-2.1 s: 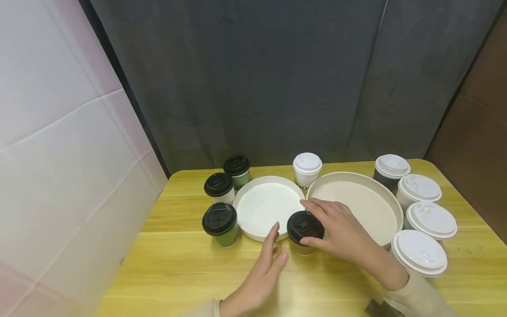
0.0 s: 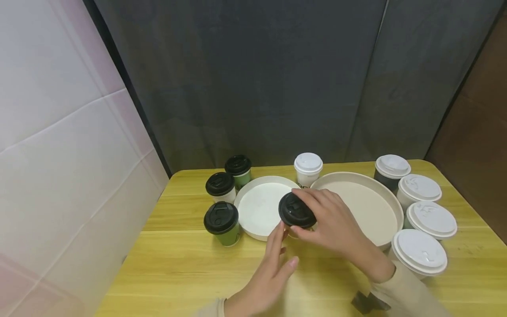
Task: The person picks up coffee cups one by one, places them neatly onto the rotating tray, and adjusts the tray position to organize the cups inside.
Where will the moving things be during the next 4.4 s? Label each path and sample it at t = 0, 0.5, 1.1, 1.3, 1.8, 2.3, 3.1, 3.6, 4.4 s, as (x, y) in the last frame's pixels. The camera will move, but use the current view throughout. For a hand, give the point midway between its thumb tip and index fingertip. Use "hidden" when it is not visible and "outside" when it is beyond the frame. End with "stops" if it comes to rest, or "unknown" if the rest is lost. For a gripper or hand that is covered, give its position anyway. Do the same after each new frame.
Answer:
brown paper cup with black lid: (297, 216) (287, 204) (281, 206) stops
left hand: (278, 235) (271, 222) (266, 219) (267, 220) (266, 223) (265, 223) (264, 224) (263, 228) (276, 253)
right hand: (281, 208) (272, 197) (266, 200) (266, 202) (265, 204) (265, 205) (265, 205) (270, 205) (290, 223)

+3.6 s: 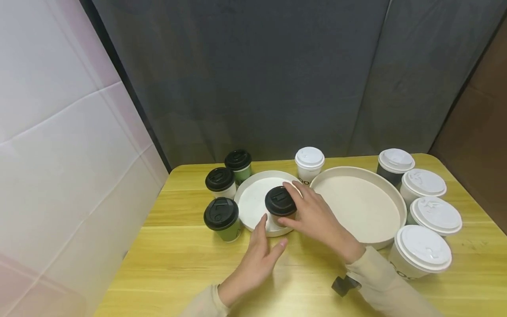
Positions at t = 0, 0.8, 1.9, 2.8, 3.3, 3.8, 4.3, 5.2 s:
brown paper cup with black lid: (281, 206) (282, 206) (269, 211) (265, 211) (262, 210) (255, 207) stops
left hand: (264, 225) (277, 249) (261, 250) (285, 257) (282, 256) (273, 259) (272, 255) (283, 253)
right hand: (271, 201) (291, 220) (289, 226) (288, 226) unknown

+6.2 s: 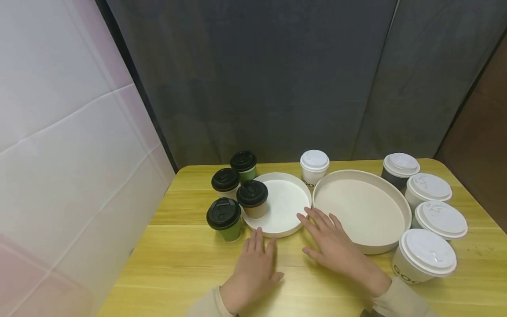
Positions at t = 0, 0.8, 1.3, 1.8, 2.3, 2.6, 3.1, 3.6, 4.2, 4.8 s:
brown paper cup with black lid: (253, 199) (253, 195) (256, 193) stops
green paper cup with black lid: (226, 219) (226, 219) (226, 219) (226, 219) (226, 219) (226, 219) (234, 217) (232, 217) (234, 218) (240, 214)

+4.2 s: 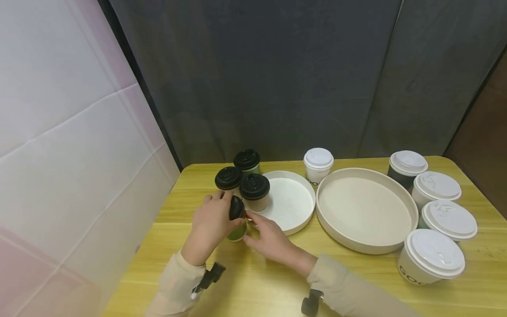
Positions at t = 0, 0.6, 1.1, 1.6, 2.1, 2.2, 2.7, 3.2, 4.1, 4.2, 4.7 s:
green paper cup with black lid: (234, 217) (240, 214) (246, 210) (258, 207) (272, 204) (274, 203) (277, 207) stops
left hand: (229, 205) (236, 203) (241, 201) (253, 197) (267, 195) (269, 195) (274, 198) (275, 200) (281, 208) (286, 217) (298, 249)
right hand: (234, 221) (241, 220) (246, 218) (258, 215) (270, 212) (272, 211) (276, 214) (277, 215) (286, 214) (289, 213) (298, 221)

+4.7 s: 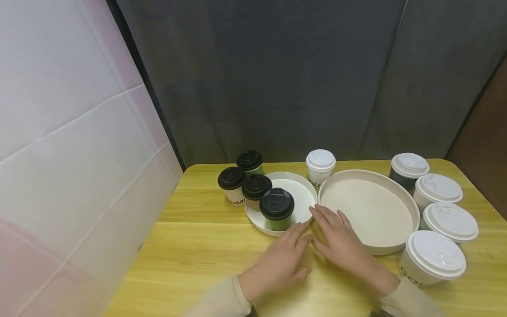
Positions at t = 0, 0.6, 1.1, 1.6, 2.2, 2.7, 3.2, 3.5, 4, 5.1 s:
brown paper cup with black lid: (256, 192) (256, 192) (257, 186) (260, 182) (266, 178) (271, 178) (275, 177) (275, 177) (275, 177) (287, 177)
green paper cup with black lid: (277, 210) (277, 210) (271, 209) (266, 208) (257, 202) (254, 195) (254, 192) (254, 191) (254, 191) (257, 188)
left hand: (299, 249) (298, 253) (291, 253) (283, 256) (268, 249) (257, 242) (255, 239) (268, 246) (276, 249) (254, 242)

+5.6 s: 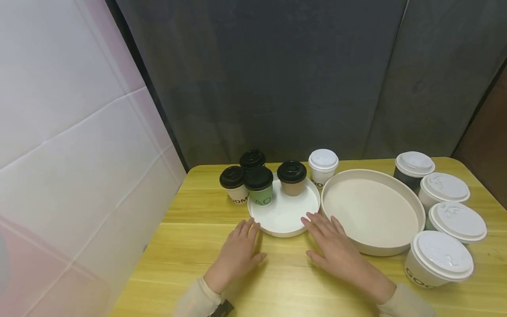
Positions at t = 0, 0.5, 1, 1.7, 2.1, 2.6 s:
left hand: (252, 236) (249, 232) (244, 223) (223, 178) (227, 172) (226, 173)
right hand: (293, 233) (292, 234) (291, 233) (258, 212) (238, 204) (228, 199)

